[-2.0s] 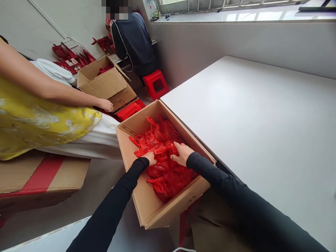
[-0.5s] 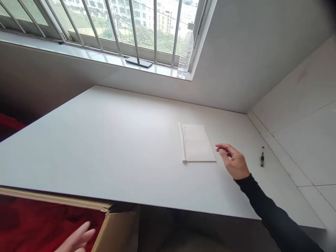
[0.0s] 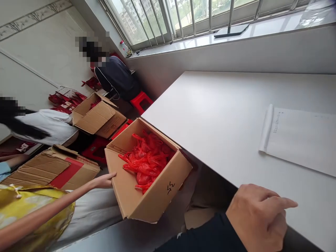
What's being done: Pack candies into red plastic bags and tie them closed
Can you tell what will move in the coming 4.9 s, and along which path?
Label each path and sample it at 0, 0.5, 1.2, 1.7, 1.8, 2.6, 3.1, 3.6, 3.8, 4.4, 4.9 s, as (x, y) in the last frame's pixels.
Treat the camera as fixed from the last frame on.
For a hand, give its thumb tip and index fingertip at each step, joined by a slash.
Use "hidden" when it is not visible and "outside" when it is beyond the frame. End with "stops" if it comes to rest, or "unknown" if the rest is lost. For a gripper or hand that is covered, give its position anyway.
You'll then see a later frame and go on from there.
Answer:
clear pen with black grip: outside (320, 161) outside outside outside outside outside (324, 136) (321, 137) stops
small pen cap: hidden hidden (261, 132) (262, 142) (263, 144) (276, 155) stops
white paper notepad: (299, 139) (299, 139) (299, 139) (292, 135) (293, 135) (288, 137) stops
left hand: (293, 212)/(298, 207) (308, 184)/(300, 175) (269, 141)/(265, 140) (263, 147)/(265, 147) (265, 151)/(269, 150) (267, 156)/(279, 156) (268, 155)/(279, 156) stops

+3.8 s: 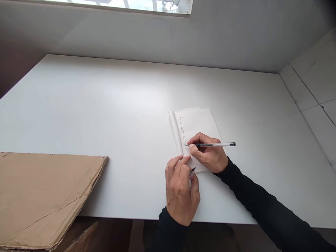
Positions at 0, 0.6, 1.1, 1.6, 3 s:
clear pen with black grip: (211, 145) (211, 145) (210, 145) (212, 145) (239, 183)
small pen cap: (192, 172) (192, 172) (192, 172) (192, 171) (201, 191)
left hand: (189, 174)/(195, 179) (189, 174)/(195, 179) (189, 174)/(194, 179) (189, 174)/(195, 180) (198, 198)/(208, 189)
right hand: (192, 147)/(190, 147) (193, 147)/(190, 147) (193, 147)/(189, 148) (194, 147)/(190, 148) (218, 188)/(221, 197)

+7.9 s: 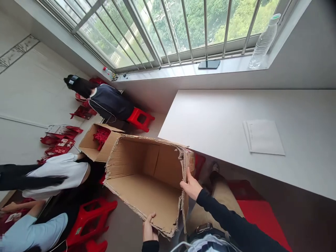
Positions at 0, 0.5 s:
worn empty cardboard box: (149, 182) (135, 146)
left hand: (153, 206)/(157, 208) (127, 182)/(125, 179)
right hand: (183, 183)/(188, 169) (182, 158)/(182, 156)

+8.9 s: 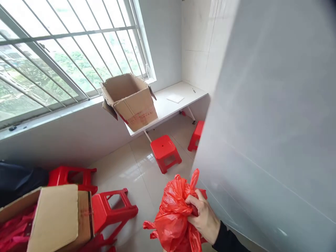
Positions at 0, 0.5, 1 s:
large bunch of tied red plastic bags: (176, 213) (155, 122) (171, 86)
right hand: (190, 216)/(188, 212) (160, 112)/(159, 110) (175, 79)/(176, 79)

